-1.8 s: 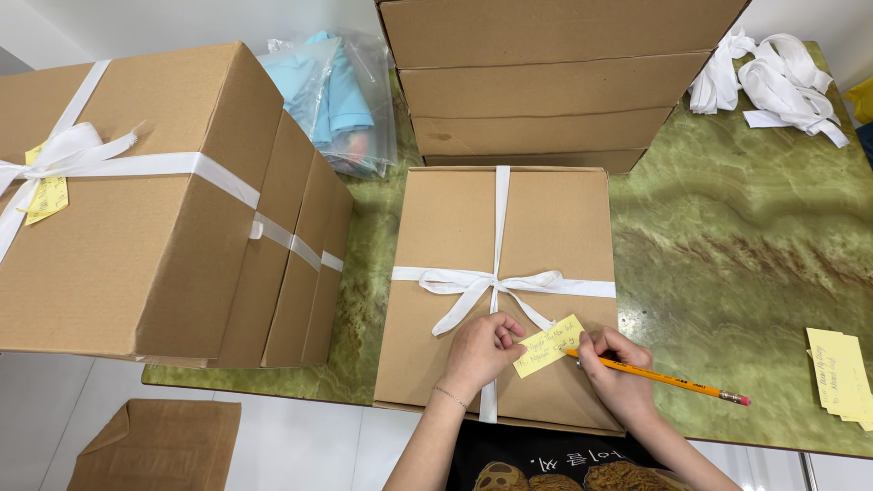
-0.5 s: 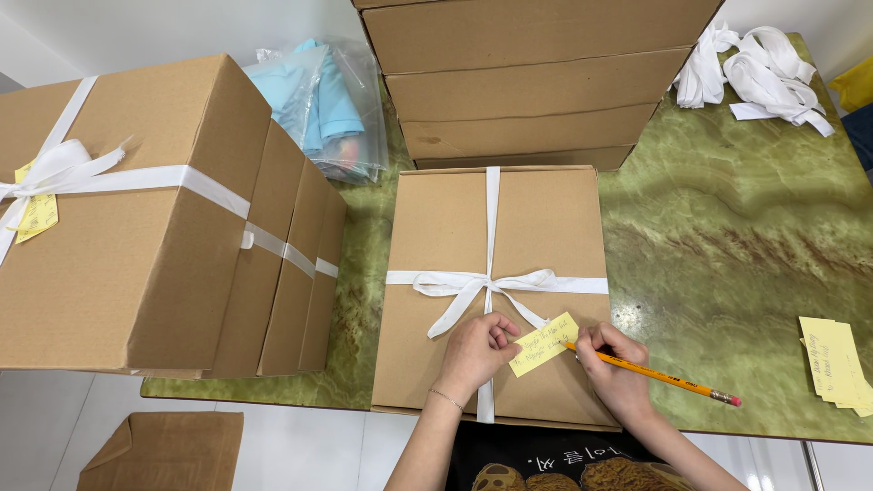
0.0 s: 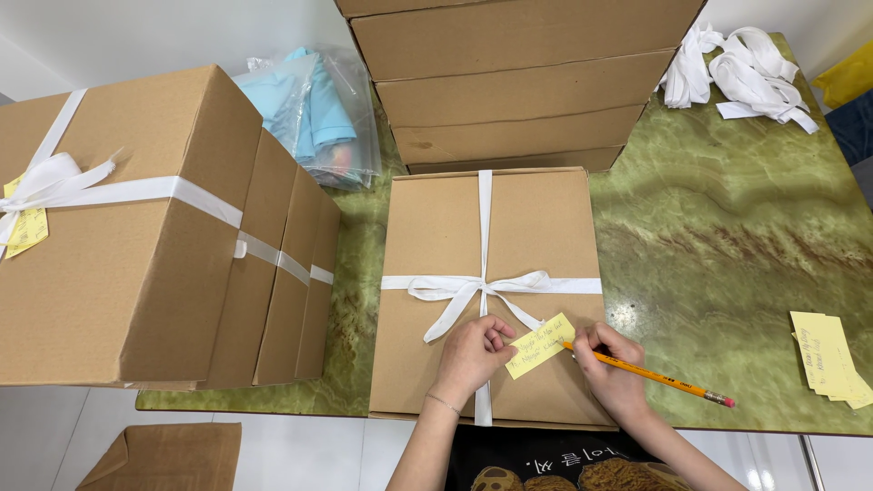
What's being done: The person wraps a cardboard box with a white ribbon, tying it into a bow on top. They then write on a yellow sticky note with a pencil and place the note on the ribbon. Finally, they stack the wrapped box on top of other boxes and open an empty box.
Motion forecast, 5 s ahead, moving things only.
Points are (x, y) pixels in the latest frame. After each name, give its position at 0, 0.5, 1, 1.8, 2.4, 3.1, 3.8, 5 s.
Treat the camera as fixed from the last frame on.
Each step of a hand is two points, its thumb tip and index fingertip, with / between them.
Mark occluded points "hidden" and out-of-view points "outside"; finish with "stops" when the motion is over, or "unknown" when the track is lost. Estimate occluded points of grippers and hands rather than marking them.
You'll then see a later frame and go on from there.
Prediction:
orange pencil: (648, 374) (647, 373) (651, 373) (669, 276) (655, 283) stops
yellow sticky note: (540, 345) (541, 345) (542, 345) (543, 342) (536, 343) (540, 346) (548, 361) (495, 291)
left hand: (510, 352)/(511, 341) (513, 352)/(512, 341) (513, 351)/(513, 340) (530, 359)/(513, 346) (521, 356)/(509, 346) (522, 349)/(510, 341) (520, 355)/(508, 351) (407, 346)/(397, 338)
right hand: (577, 333)/(593, 360) (581, 327)/(593, 358) (588, 330)/(605, 361) (657, 292)/(673, 317) (558, 318)/(557, 296) (546, 346)/(562, 331) (558, 362)/(570, 338) (550, 247)/(550, 235)

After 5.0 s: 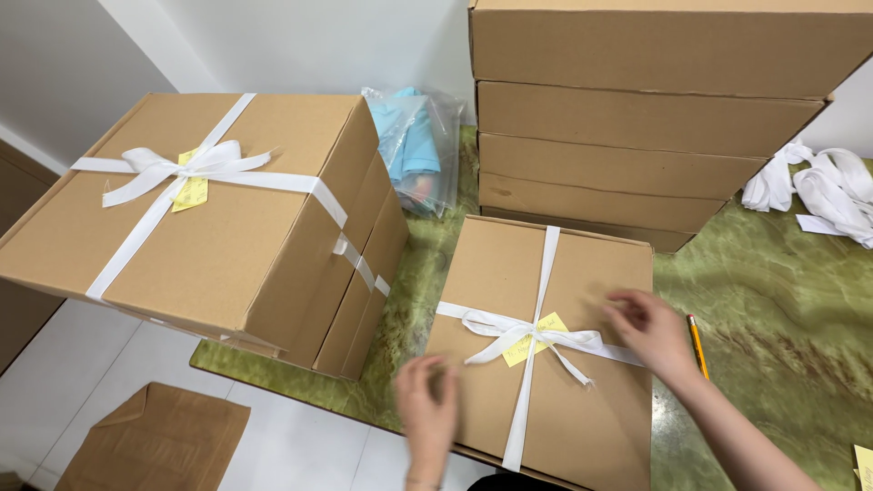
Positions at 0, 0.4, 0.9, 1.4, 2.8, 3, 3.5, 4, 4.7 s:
cardboard box with white ribbon bow: (540, 344) (541, 347) (566, 370) (576, 350) (197, 179) (187, 175) (173, 166) stops
plain cardboard box with hinged lid: (662, 41) (662, 41) (662, 41) (662, 41) (662, 41) (662, 41) (662, 41) (662, 41) outside
left hand: (452, 372)/(443, 363) (416, 389)/(432, 402) (452, 447)/(466, 433) outside (251, 314)/(137, 302) (240, 330)/(138, 331) (246, 355)/(177, 342) (441, 284)/(439, 253) (475, 42)/(461, 47)
right hand: (606, 314)/(607, 303) (657, 395)/(632, 420) (680, 450)/(660, 426) (783, 465)/(774, 412) (328, 16)/(318, 61) (329, 37)/(316, 65) (361, 84)/(358, 111) (637, 210)/(635, 200) outside/(864, 54)

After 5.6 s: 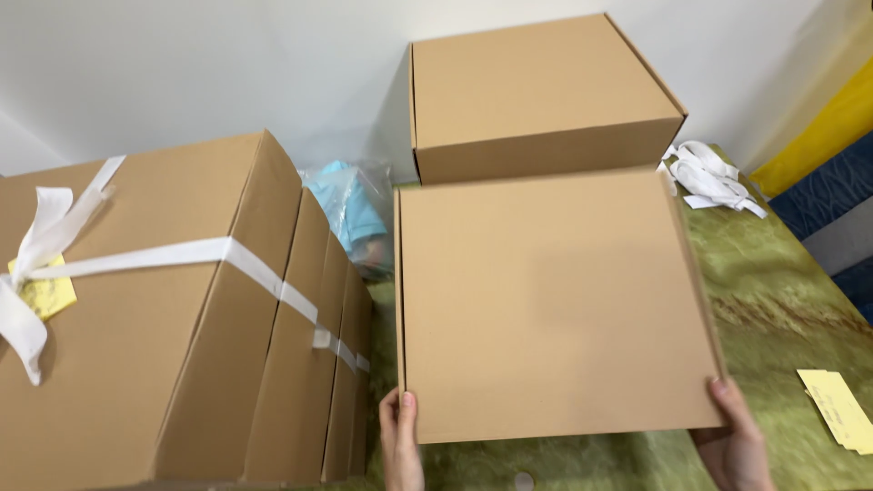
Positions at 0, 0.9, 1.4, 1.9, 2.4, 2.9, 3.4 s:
plain cardboard box with hinged lid: (552, 307) (544, 390) (561, 399) (548, 324) (540, 308) (524, 294) (524, 294)
left hand: (408, 396)/(410, 389) (443, 489)/outside outside (430, 235)/(408, 202) (439, 245)/(432, 229) outside outside
right hand: (711, 384)/(700, 365) (712, 461)/(693, 452) (721, 418)/(691, 415) (690, 416)/(683, 390) (708, 418)/(706, 391) (615, 414)/(602, 388) outside

